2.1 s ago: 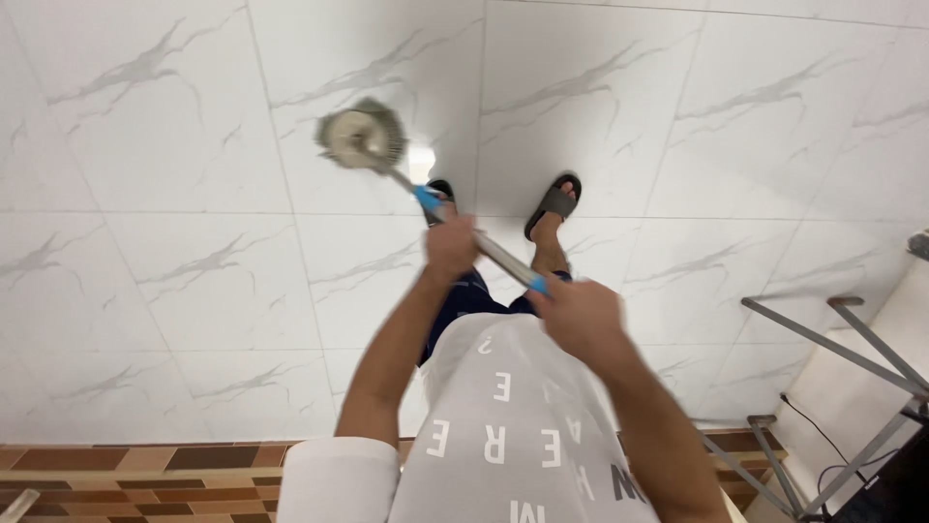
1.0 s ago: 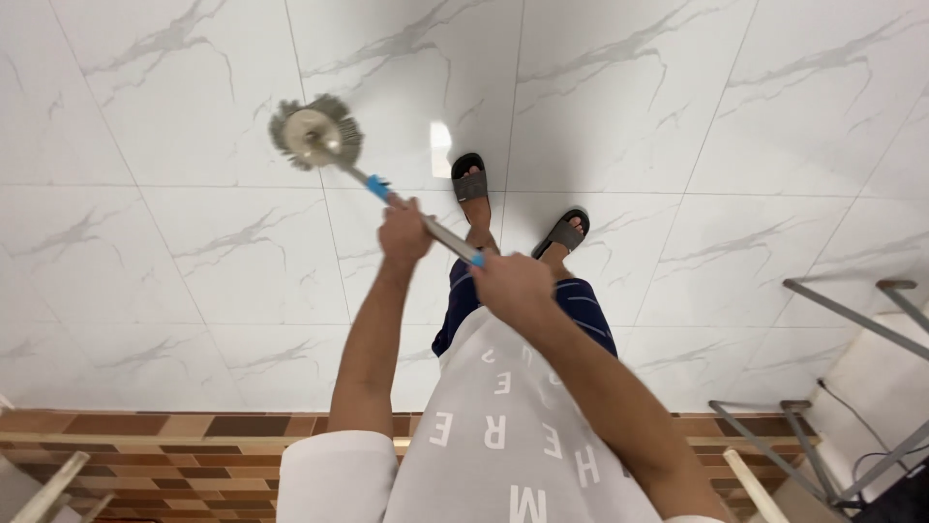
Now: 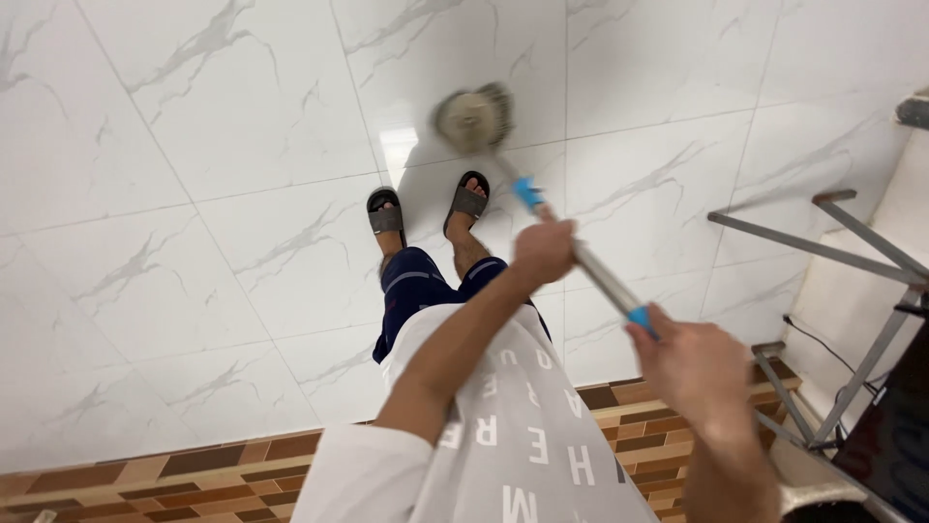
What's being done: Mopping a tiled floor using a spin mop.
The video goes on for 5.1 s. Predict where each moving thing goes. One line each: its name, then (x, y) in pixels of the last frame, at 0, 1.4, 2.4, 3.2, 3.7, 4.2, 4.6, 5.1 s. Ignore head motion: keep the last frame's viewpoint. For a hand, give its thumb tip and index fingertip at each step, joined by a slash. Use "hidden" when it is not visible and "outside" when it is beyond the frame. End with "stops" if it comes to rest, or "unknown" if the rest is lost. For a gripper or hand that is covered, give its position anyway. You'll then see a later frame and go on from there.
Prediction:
spin mop with metal handle and blue fittings: (527, 193) (138, 279) (177, 302) (558, 310) (482, 311) (398, 365) (243, 374) (360, 400)
left hand: (585, 249)/(565, 246) (235, 294)/(220, 277) (252, 318)/(228, 293) (611, 352)/(589, 350) (544, 347)/(531, 335) (458, 392)/(451, 380) (320, 379)/(305, 368) (415, 433)/(414, 414)
right hand: (628, 330)/(649, 313) (208, 343)/(233, 338) (254, 361)/(277, 353) (642, 448)/(657, 425) (591, 421)/(602, 399) (454, 499)/(471, 478) (313, 449)/(330, 441) outside

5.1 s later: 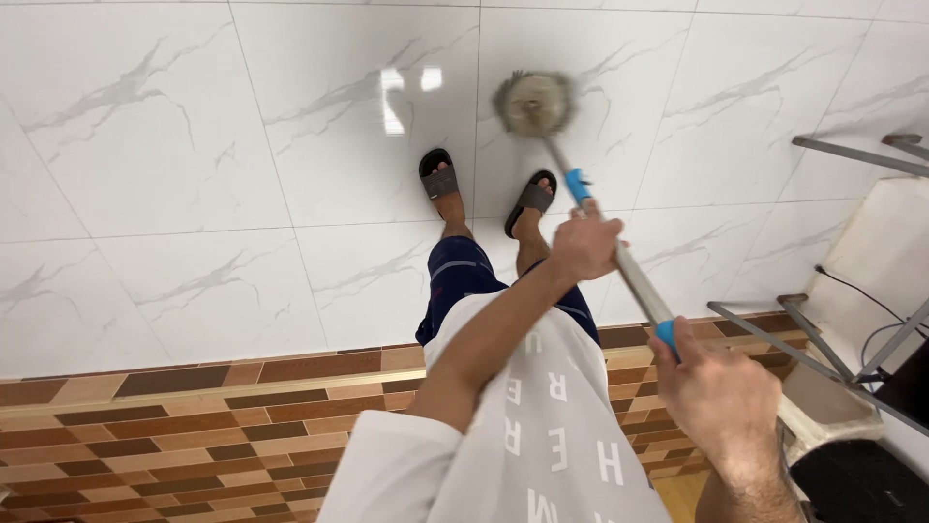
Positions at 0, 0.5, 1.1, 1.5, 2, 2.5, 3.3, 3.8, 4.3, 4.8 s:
spin mop with metal handle and blue fittings: (578, 186) (434, 207) (804, 266) (607, 254) (732, 283) (359, 283) (387, 301) (536, 319) (393, 325) (667, 352)
left hand: (626, 250)/(610, 235) (469, 239)/(453, 215) (811, 310)/(794, 297) (618, 277)/(610, 264) (743, 334)/(745, 317) (410, 297)/(397, 286) (438, 316)/(426, 312) (575, 358)/(563, 344) (422, 331)/(403, 304) (689, 380)/(682, 366)
right hand: (649, 344)/(678, 325) (548, 288)/(552, 277) (893, 386)/(908, 375) (715, 333)/(713, 319) (814, 426)/(830, 409) (462, 353)/(470, 341) (476, 394)/(486, 380) (596, 462)/(615, 449) (482, 393)/(491, 386) (760, 465)/(772, 468)

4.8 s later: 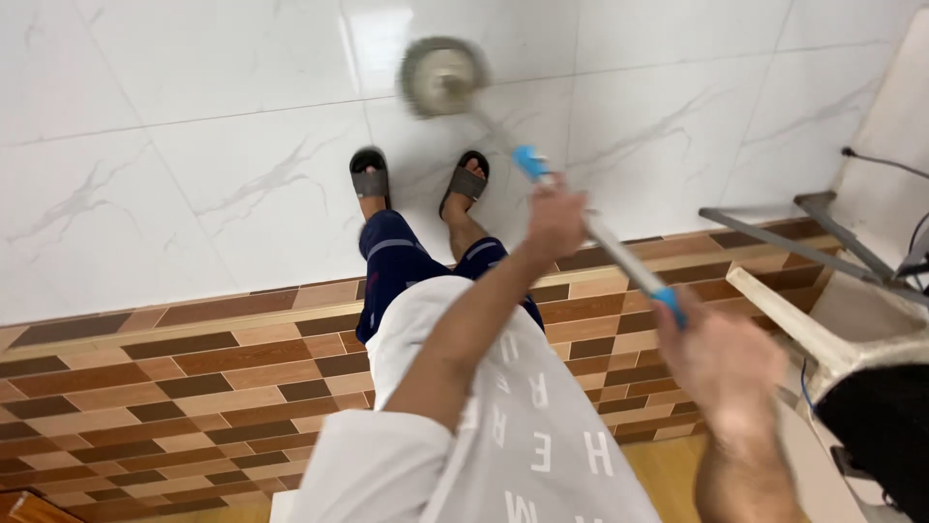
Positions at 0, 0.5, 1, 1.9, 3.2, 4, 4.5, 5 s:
spin mop with metal handle and blue fittings: (530, 163) (413, 180) (594, 188) (284, 270) (566, 291) (583, 300) (280, 291) (406, 290)
left hand: (590, 224)/(581, 206) (469, 211)/(454, 200) (646, 257)/(637, 232) (366, 301)/(365, 294) (591, 339)/(589, 320) (622, 341)/(609, 332) (347, 297)/(332, 281) (477, 337)/(472, 309)
right hand: (661, 307)/(688, 315) (532, 275)/(537, 256) (688, 342)/(720, 324) (376, 395)/(395, 365) (612, 440)/(632, 433) (642, 448)/(663, 436) (378, 364)/(387, 342) (492, 437)/(513, 412)

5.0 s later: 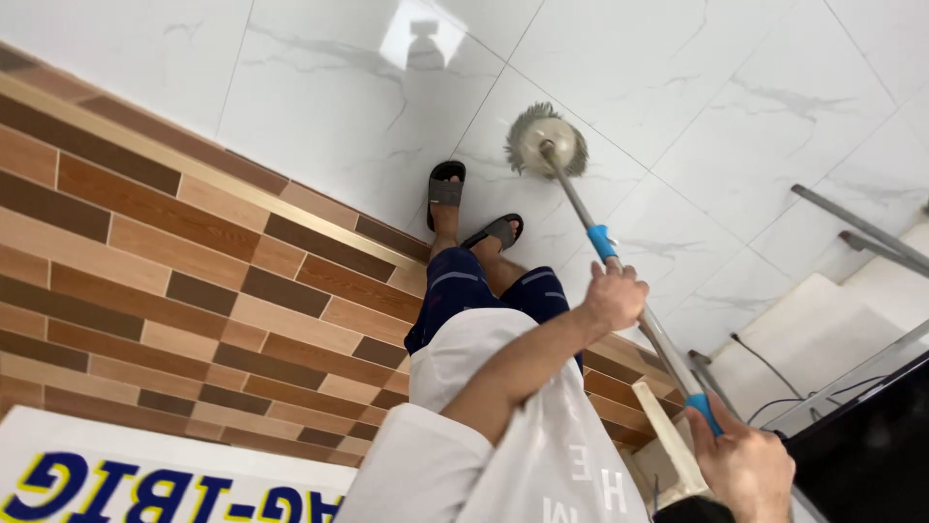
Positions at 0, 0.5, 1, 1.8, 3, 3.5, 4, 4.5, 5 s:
spin mop with metal handle and blue fittings: (601, 243) (318, 176) (522, 256) (575, 322) (719, 314) (686, 340) (753, 332) (789, 331) (785, 359)
left hand: (637, 320)/(635, 294) (398, 225)/(340, 206) (503, 376)/(482, 378) (593, 435)/(582, 430) (700, 414)/(680, 408) (730, 420)/(706, 416) (756, 412)/(733, 408) (758, 424)/(735, 419) (762, 414)/(735, 408)
right hand: (693, 410)/(713, 394) (466, 254)/(460, 225) (671, 310)/(662, 285) (708, 356)/(703, 332) (872, 330)/(859, 304) (811, 334)/(802, 313) (912, 334)/(896, 311) outside outside/(921, 325)

